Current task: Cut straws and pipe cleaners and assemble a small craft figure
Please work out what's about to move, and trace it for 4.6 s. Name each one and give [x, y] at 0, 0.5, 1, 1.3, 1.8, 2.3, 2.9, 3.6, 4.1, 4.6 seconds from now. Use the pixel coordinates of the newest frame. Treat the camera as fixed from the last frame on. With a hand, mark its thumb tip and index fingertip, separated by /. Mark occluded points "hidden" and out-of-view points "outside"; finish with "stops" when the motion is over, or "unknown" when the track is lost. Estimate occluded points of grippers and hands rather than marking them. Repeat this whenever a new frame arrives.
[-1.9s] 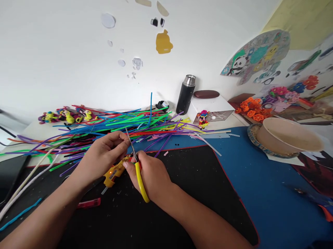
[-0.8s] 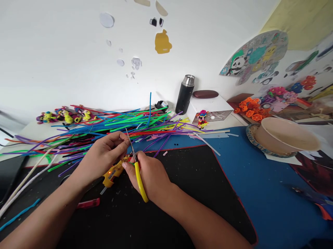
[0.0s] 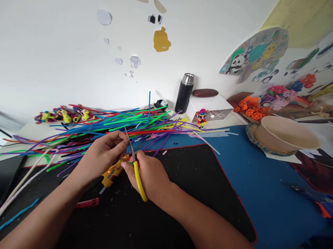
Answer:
left hand: [134, 141]/[127, 147] [134, 140]/[127, 147] [134, 142]/[126, 147] [135, 142]/[126, 147] [135, 141]/[127, 147] [134, 141]/[128, 146] [135, 141]/[128, 145] [133, 142]/[127, 146] [127, 143]/[121, 148] [129, 140]/[121, 147]
right hand: [124, 165]/[132, 163] [125, 165]/[133, 163] [123, 165]/[132, 163] [124, 165]/[133, 163] [124, 165]/[133, 162] [124, 165]/[133, 162] [125, 165]/[134, 163] [121, 168]/[132, 164] [112, 174]/[129, 165] [110, 176]/[129, 164]

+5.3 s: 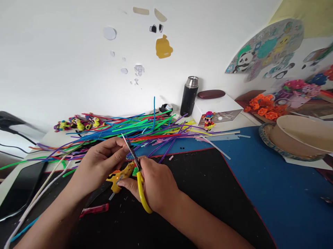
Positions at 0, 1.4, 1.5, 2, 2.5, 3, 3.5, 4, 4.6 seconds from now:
scissors with yellow and red handles: [139, 174] [147, 172] [147, 171] [164, 189] [166, 194] [165, 195] [165, 192] [171, 175] [167, 161]
black pipe cleaner: hidden [128, 147] [129, 148] hidden hidden hidden [135, 154] [135, 148] [136, 147]
left hand: [135, 147]/[128, 155] [137, 149]/[134, 156] [136, 150]/[133, 156] [148, 164]/[147, 169] [150, 167]/[151, 172] [150, 168]/[151, 172] [143, 155]/[142, 159] [136, 150]/[137, 153] [134, 151]/[136, 154]
right hand: [119, 182]/[136, 170] [132, 169]/[140, 173] [132, 168]/[140, 174] [148, 182]/[153, 190] [153, 184]/[153, 193] [152, 185]/[154, 195] [149, 182]/[154, 190] [159, 173]/[161, 175] [162, 160]/[163, 159]

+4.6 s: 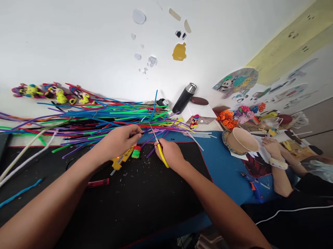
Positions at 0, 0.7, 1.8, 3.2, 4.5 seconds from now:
scissors with yellow and red handles: [160, 147] [157, 148] [164, 146] [166, 150] [166, 151]
black pipe cleaner: [143, 132] [142, 135] [145, 136] [152, 145] [153, 146]
left hand: [142, 135]/[140, 139] [143, 137]/[143, 140] [148, 137]/[147, 138] [158, 147]/[153, 148] [158, 146]/[151, 147]

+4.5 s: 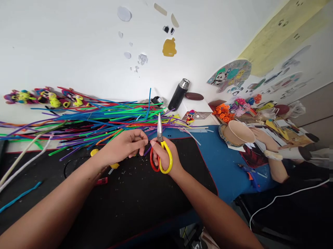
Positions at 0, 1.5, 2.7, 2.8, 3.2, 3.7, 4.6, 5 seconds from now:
black pipe cleaner: [147, 143] [143, 151] [135, 156] [134, 157] [135, 160] [132, 162] [146, 152] [146, 152]
left hand: [152, 143]/[146, 144] [149, 148]/[144, 153] [151, 140]/[145, 143] [152, 142]/[146, 145] [155, 149]/[147, 151] [154, 152]/[144, 156] stops
right hand: [151, 141]/[152, 145] [143, 149]/[148, 151] [147, 141]/[148, 145] [148, 141]/[150, 144] [149, 143]/[150, 146] [146, 148]/[149, 151] [149, 147]/[152, 149] [150, 147]/[152, 150]

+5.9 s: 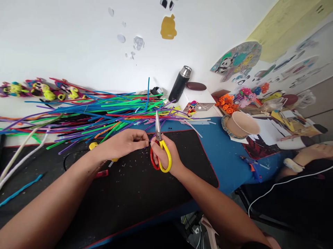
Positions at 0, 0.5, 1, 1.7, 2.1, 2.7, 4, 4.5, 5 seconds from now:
scissors with yellow and red handles: [159, 145] [159, 145] [168, 145] [175, 149] [175, 149] [159, 155] [151, 156] stops
black pipe cleaner: [147, 146] [146, 146] [144, 143] [144, 143] [144, 143] [138, 128] [137, 131] [139, 134] [140, 136]
left hand: [153, 145]/[147, 148] [151, 146]/[146, 147] [151, 144]/[145, 146] [149, 143]/[144, 145] [150, 143]/[144, 145] [144, 132]/[140, 132] [142, 134]/[139, 137] [141, 135]/[137, 138] [141, 137]/[139, 141]
right hand: [148, 142]/[152, 144] [148, 142]/[152, 145] [157, 140]/[160, 143] [165, 143]/[169, 148] [164, 144]/[168, 148] [154, 147]/[148, 151] [136, 149]/[141, 155] [134, 150]/[143, 158] [134, 151]/[144, 160]

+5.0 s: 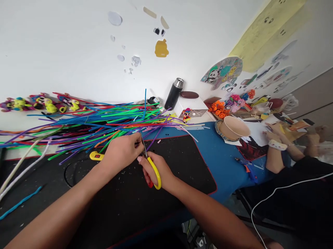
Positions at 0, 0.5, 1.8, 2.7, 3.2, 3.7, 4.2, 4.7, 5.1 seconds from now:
scissors with yellow and red handles: [150, 164] [152, 172] [151, 173] [150, 174] [152, 172] [162, 168] [182, 151] [188, 148] [186, 152]
black pipe cleaner: [139, 143] hidden hidden hidden [130, 139] [115, 128] hidden hidden hidden
left hand: [140, 144]/[138, 148] [143, 150]/[142, 153] [142, 150]/[140, 155] [141, 150]/[140, 155] [135, 140]/[133, 144] [120, 128]/[115, 129] [120, 131]/[117, 124] [122, 129]/[121, 126] [136, 140]/[137, 140]
right hand: [134, 157]/[143, 165] [138, 162]/[142, 169] [139, 167]/[141, 170] [141, 168]/[142, 172] [141, 163]/[144, 171] [151, 156]/[152, 167] [173, 150]/[180, 151] [179, 151]/[184, 148] [183, 151]/[187, 149]

